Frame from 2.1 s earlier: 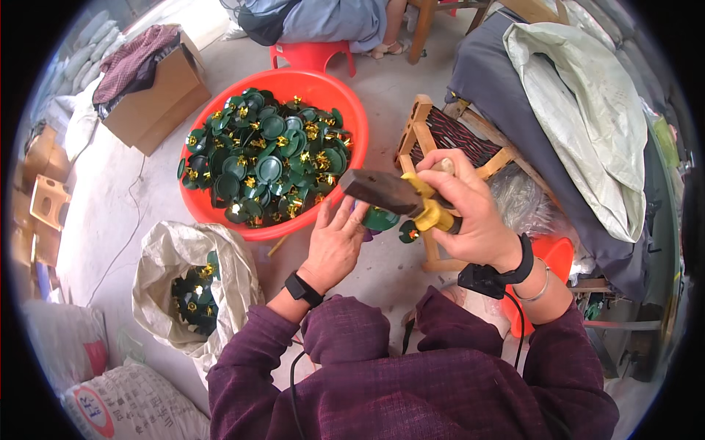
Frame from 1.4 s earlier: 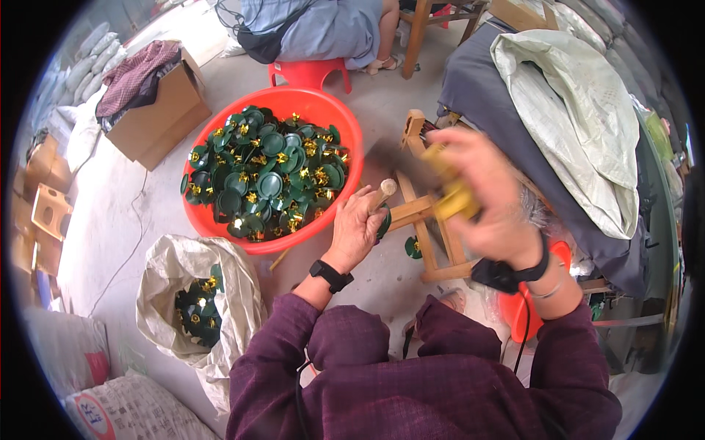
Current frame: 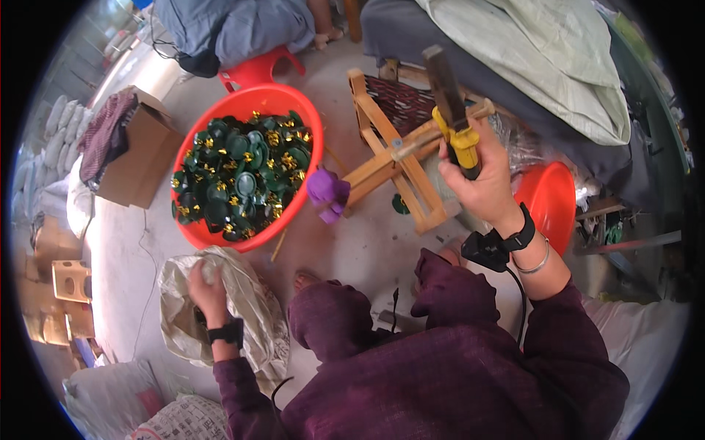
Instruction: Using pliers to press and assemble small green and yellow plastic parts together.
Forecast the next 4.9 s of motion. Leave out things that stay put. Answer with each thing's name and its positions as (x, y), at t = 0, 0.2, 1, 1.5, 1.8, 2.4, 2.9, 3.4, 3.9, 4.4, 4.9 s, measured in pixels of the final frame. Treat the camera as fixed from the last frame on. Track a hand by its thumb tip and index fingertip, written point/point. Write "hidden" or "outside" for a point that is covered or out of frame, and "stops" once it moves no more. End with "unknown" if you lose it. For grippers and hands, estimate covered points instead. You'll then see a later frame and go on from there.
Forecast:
yellow-handled pliers: (454, 115) (462, 120) (494, 151) (426, 132) (327, 162) (308, 193) (354, 155) (369, 121) (373, 150) (357, 128) (319, 188)
wooden dowel: (441, 129) (433, 130) (447, 143) (394, 139) (349, 127) (325, 153) (343, 167) (332, 143) (351, 152) (335, 139) (336, 148)
green disc with gold clip: (401, 203) (401, 203) (397, 228) (316, 192) (337, 188) (344, 189) (349, 191) (213, 262) hidden hidden hidden
green disc with gold clip: hidden hidden hidden hidden hidden hidden hidden hidden hidden (287, 194) (340, 207)
left hand: (216, 269)/(202, 259) (351, 257)/(358, 248) (392, 244)/(402, 238) (318, 209)/(323, 197) (335, 203)/(342, 193) (354, 185)/(345, 170) (344, 185)/(339, 169) (217, 262)/(209, 258) (265, 228)/(262, 225) (278, 204)/(277, 196) (324, 194)/(328, 178)
right hand: (444, 160)/(442, 117) (440, 161)/(440, 119) (458, 173)/(462, 139) (417, 170)/(403, 125) (357, 182)/(326, 145) (346, 195)/(310, 168) (384, 173)/(354, 135) (369, 164)/(341, 124) (383, 175)/(361, 146) (364, 165)/(344, 125) (341, 196)/(316, 167)

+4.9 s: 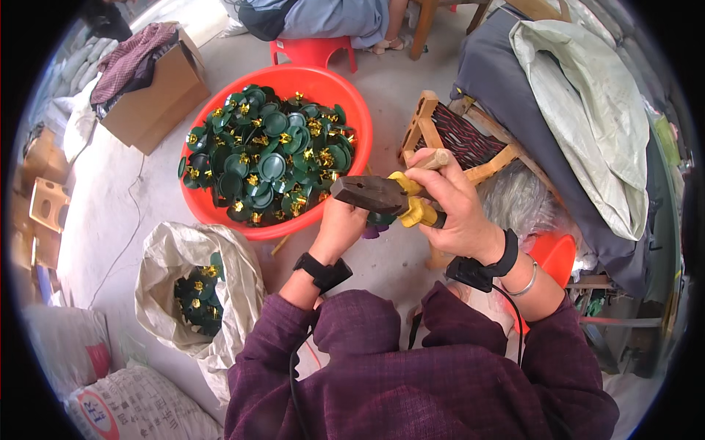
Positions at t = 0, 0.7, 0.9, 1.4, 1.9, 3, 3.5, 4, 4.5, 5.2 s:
yellow-handled pliers: (394, 199) (515, 143) (446, 173) (427, 188) (460, 164) (383, 192) (454, 174) (400, 179) (470, 147) (464, 167)
wooden dowel: (427, 165) (398, 178) (395, 173) (379, 181) (412, 166) (421, 162) (401, 172) (370, 172) (417, 161) (429, 167)
green disc with gold clip: (380, 218) (395, 206) (396, 200) (294, 210) hidden hidden hidden hidden hidden hidden
green disc with gold clip: hidden hidden hidden hidden (321, 196) (380, 215) (398, 203) (321, 211) hidden hidden
left hand: (366, 199)/(376, 185) (397, 194)/(397, 186) (397, 193)/(397, 186) (292, 214)/(287, 199) (319, 201)/(316, 193) (373, 212)/(373, 191) (401, 193)/(402, 181) (323, 205)/(314, 197) (297, 192)/(292, 175) (367, 195)/(366, 189)
right hand: (410, 214)/(405, 178) (502, 165)/(505, 118) (468, 197)/(461, 155) (426, 213)/(408, 166) (450, 191)/(439, 152) (410, 207)/(402, 171) (476, 201)/(472, 165) (400, 205)/(386, 163) (447, 190)/(445, 156) (457, 191)/(448, 161)

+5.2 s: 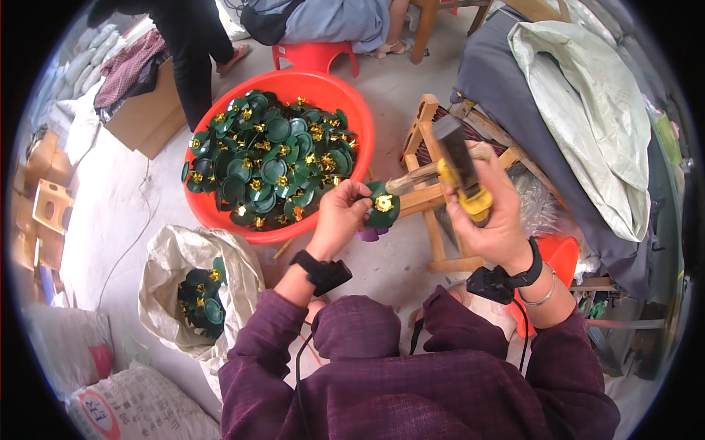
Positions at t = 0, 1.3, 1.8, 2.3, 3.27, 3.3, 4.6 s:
yellow-handled pliers: (463, 174) (379, 213) (470, 148) (491, 165) (503, 150) (558, 112) (465, 149)
wooden dowel: (427, 174) hidden (412, 170) (439, 172) (403, 177) (402, 176) (410, 163)
left hand: (368, 201)/(368, 195) (355, 207)/(351, 190) (272, 202)/(264, 184) (280, 187)/(276, 189) (398, 205)/(395, 195) (398, 204)/(396, 194) (229, 185)/(219, 178)
right hand: (456, 198)/(447, 168) (398, 230)/(379, 190) (450, 192)/(444, 155) (468, 197)/(468, 152) (491, 177)/(487, 132) (520, 159)/(521, 113) (444, 190)/(436, 146)

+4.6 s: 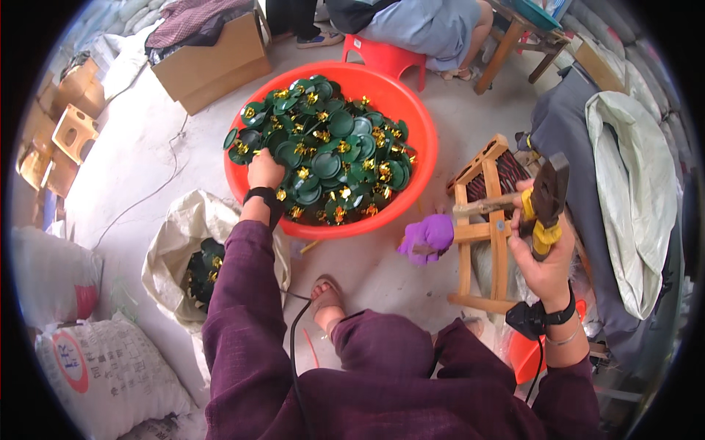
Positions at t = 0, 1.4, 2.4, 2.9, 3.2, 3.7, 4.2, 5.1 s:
yellow-handled pliers: (545, 207) (470, 241) (550, 212) (526, 221) (523, 214) (530, 214) (532, 200) (661, 213)
wooden dowel: (493, 205) (481, 206) (509, 206) (491, 213) (493, 208) (493, 214) (503, 206) (466, 206)
green disc with gold clip: hidden hidden hidden hidden hidden (292, 163) (433, 211) (451, 239)
left hand: (277, 164)/(267, 154) (458, 235)/(458, 220) (289, 220)/(280, 204) (297, 199)/(297, 187) (290, 193)/(287, 192) (285, 171)/(278, 165) (422, 208)/(422, 198) (459, 224)/(461, 216)
right hand: (515, 238)/(522, 197) (498, 251)/(505, 218) (524, 244)/(531, 204) (517, 248)/(517, 213) (514, 232)/(516, 204) (515, 234)/(528, 202) (517, 237)/(528, 195) (615, 220)/(635, 196)

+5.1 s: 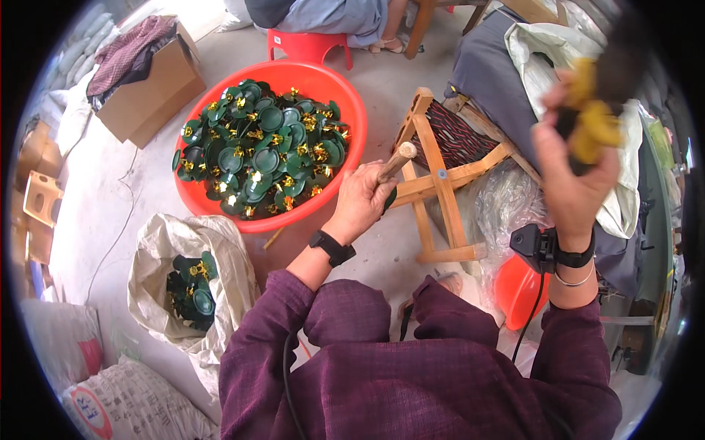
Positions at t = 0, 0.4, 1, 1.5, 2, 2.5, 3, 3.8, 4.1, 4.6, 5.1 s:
yellow-handled pliers: (597, 104) (410, 198) (464, 133) (480, 151) (428, 152) (384, 181) (447, 167) (466, 123) (454, 129) (467, 141) (402, 175)
wooden dowel: (395, 163) (408, 167) (416, 157) (426, 159) (403, 166) (423, 153) (398, 168) (412, 150) (401, 147) (424, 154) (425, 154)
green disc with gold clip: hidden hidden hidden hidden (379, 186) (388, 190) (397, 195) hidden hidden hidden hidden
left hand: (393, 182)/(393, 174) (398, 192)/(394, 180) (228, 217)/(218, 199) (276, 183)/(271, 175) (371, 216)/(385, 191) (388, 198)/(386, 178) (402, 187)/(402, 181) (217, 220)/(207, 205) (267, 192)/(260, 182) (259, 173)/(260, 174) (360, 180)/(365, 181)
right hand: (542, 128)/(554, 93) (433, 214)/(416, 172) (446, 180)/(439, 142) (459, 179)/(456, 134) (439, 189)/(427, 146) (412, 197)/(400, 164) (476, 193)/(466, 159) (446, 170)/(439, 130) (435, 168)/(427, 138) (451, 180)/(445, 145) (421, 199)/(411, 161)

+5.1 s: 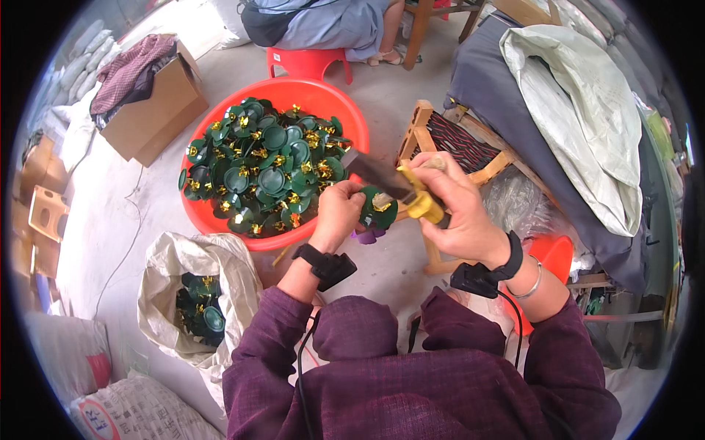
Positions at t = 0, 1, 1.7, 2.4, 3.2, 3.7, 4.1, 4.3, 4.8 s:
yellow-handled pliers: (402, 190) (451, 153) (442, 194) (451, 151) (539, 202) (529, 208) (522, 199) (525, 204) (514, 204)
wooden dowel: (424, 168) (406, 165) (410, 189) (460, 204) (498, 218) (493, 217) (484, 208) (490, 213) (480, 217)
white woven sack of parts: (199, 305) (199, 305) (199, 305) (190, 330) (184, 326) (178, 309) (178, 309) (178, 309) (201, 317)
left hand: (362, 195)/(367, 195) (409, 191)/(404, 187) (415, 196)/(417, 185) (231, 272)/(195, 263) (221, 283)/(218, 268) (270, 241)/(265, 242) (330, 224)/(324, 205) (257, 231)/(233, 207) (278, 276)/(271, 253)
right hand: (422, 213)/(410, 177) (481, 185)/(468, 138) (451, 213)/(434, 179) (438, 180)/(433, 134) (521, 238)/(525, 200) (512, 236)/(513, 205) (503, 226)/(503, 190) (509, 233)/(510, 198) (501, 235)/(500, 204)

